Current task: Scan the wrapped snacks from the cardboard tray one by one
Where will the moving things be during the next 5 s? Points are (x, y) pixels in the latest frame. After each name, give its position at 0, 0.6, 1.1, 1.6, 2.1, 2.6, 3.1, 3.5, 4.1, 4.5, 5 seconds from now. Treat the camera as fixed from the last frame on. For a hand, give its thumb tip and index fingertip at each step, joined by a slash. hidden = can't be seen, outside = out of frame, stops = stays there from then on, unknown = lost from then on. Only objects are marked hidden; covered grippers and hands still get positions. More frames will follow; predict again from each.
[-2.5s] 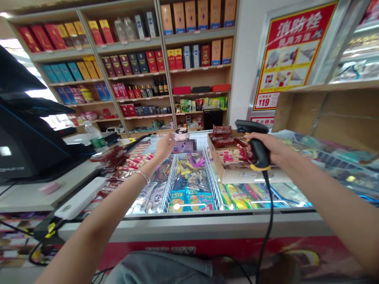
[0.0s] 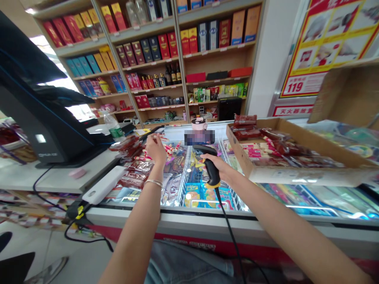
black and yellow barcode scanner: (210, 165) (210, 164) (213, 156) (369, 133) (372, 143) (323, 130) (213, 159) (215, 163) (218, 162) stops
pink and cream wrapped snack stick: (157, 139) (138, 150) hidden hidden hidden hidden hidden hidden hidden hidden hidden
pink and cream wrapped snack stick: hidden hidden hidden hidden hidden (230, 132) (169, 139) (180, 141) (151, 145) hidden hidden
left hand: (158, 135)/(158, 137) (146, 149)/(138, 149) (148, 146)/(141, 143) (239, 138)/(240, 131) (251, 151)/(248, 148) (231, 133)/(227, 131) (174, 134)/(172, 138) (180, 137)/(180, 139) (157, 144)/(157, 142) (161, 146)/(159, 152) (159, 146)/(159, 150)
right hand: (202, 157)/(202, 158) (200, 159)/(202, 158) (204, 150)/(210, 142) (345, 128)/(344, 129) (352, 136)/(347, 135) (304, 122)/(304, 123) (204, 152)/(208, 152) (207, 158)/(209, 157) (209, 153)/(211, 156) (210, 155)/(211, 156) (208, 153)/(210, 152)

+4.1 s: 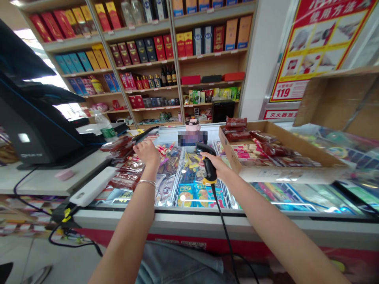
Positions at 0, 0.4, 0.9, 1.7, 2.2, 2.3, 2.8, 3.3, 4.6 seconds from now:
black and yellow barcode scanner: (209, 163) (209, 163) (211, 162) (354, 149) (351, 148) (354, 147) (260, 125) (210, 164) (211, 166)
pink and cream wrapped snack stick: hidden hidden hidden hidden hidden (235, 141) (184, 144) (174, 144) (173, 147)
left hand: (150, 145)/(150, 142) (154, 147)/(152, 152) (152, 147)/(152, 151) (235, 144)/(234, 145) (242, 146)/(234, 147) (237, 139)/(231, 141) (182, 141)/(182, 140) (171, 139)/(173, 139) (175, 149)/(174, 147)
right hand: (201, 154)/(203, 156) (201, 155)/(203, 156) (200, 153)/(202, 153) (338, 142)/(337, 143) (336, 143)/(333, 143) (336, 140)/(335, 140) (252, 119)/(254, 121) (200, 158)/(202, 156) (202, 161)/(203, 160)

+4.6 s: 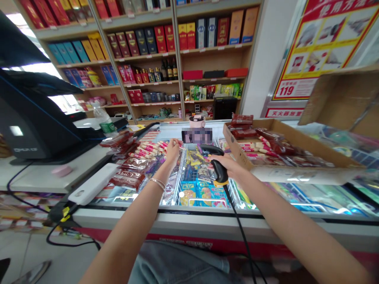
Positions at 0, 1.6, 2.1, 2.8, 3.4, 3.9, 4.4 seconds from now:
black and yellow barcode scanner: (218, 164) (217, 164) (217, 165) (217, 165) (218, 163) (218, 163) (275, 133)
pink and cream wrapped snack stick: (177, 144) (179, 140) (179, 139) (179, 139) (151, 137) hidden hidden
left hand: (178, 146)/(178, 144) (178, 142)/(178, 142) (177, 141)/(178, 141) (177, 143)/(179, 141) (159, 141)/(163, 144) (155, 144)/(159, 145) (156, 140)/(158, 140)
right hand: (208, 158)/(209, 157) (208, 158)/(209, 158) (209, 159)/(210, 158) (207, 158)/(209, 157) (210, 156)/(213, 156) (210, 156)/(213, 157) (258, 126)/(260, 123)

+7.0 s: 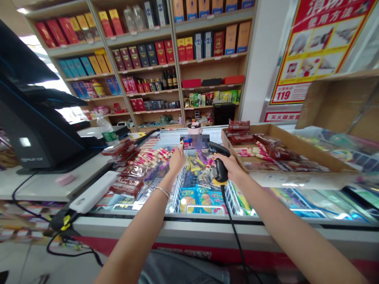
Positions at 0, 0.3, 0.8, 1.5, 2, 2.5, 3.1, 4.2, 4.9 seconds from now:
black and yellow barcode scanner: (220, 163) (217, 165) (218, 168) (218, 170) (218, 172) (218, 172) (218, 172) (220, 164) (221, 162)
pink and cream wrapped snack stick: (193, 145) (185, 147) (187, 149) (180, 145) (180, 146) (181, 146) (181, 146) (179, 142) hidden
right hand: (213, 156)/(216, 157) (209, 157)/(211, 156) (208, 160)/(212, 157) (208, 163)/(210, 162) (207, 165)/(209, 164) (207, 165)/(209, 164) (207, 164)/(209, 164) (210, 157)/(211, 157) (212, 154)/(214, 156)

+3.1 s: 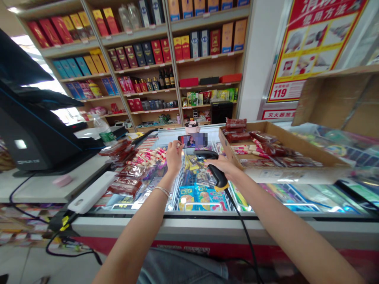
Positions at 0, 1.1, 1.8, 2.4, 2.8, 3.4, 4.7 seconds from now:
black and yellow barcode scanner: (216, 170) (217, 162) (218, 160) (245, 148) (315, 144) (231, 140) (202, 168)
pink and cream wrapped snack stick: hidden hidden hidden (219, 164) (217, 164) (183, 144) (173, 144)
left hand: (183, 144)/(182, 145) (179, 142)/(178, 137) (156, 149)/(156, 151) (198, 154)/(198, 154) (215, 168)/(211, 164) (179, 143)/(179, 141) (173, 140)/(173, 138)
right hand: (205, 162)/(206, 162) (207, 155)/(209, 155) (209, 152)/(211, 154) (233, 140)/(235, 137) (301, 136)/(301, 137) (222, 131)/(222, 131) (195, 162)/(197, 162)

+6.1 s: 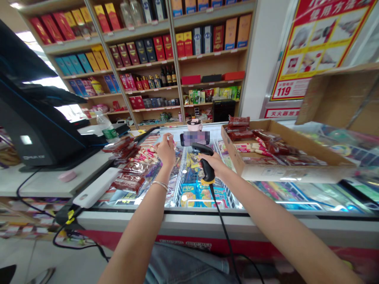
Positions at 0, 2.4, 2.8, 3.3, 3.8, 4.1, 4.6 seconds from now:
black and yellow barcode scanner: (206, 163) (355, 145) (353, 147) (352, 146) (246, 132) (206, 159) (205, 168)
pink and cream wrapped snack stick: hidden hidden hidden (250, 139) (187, 141) (175, 144) (177, 145)
right hand: (198, 156)/(201, 156) (338, 139)/(339, 140) (337, 140)/(337, 143) (335, 138)/(336, 139) (238, 124)/(238, 125) (197, 152)/(199, 150) (197, 160)/(199, 159)

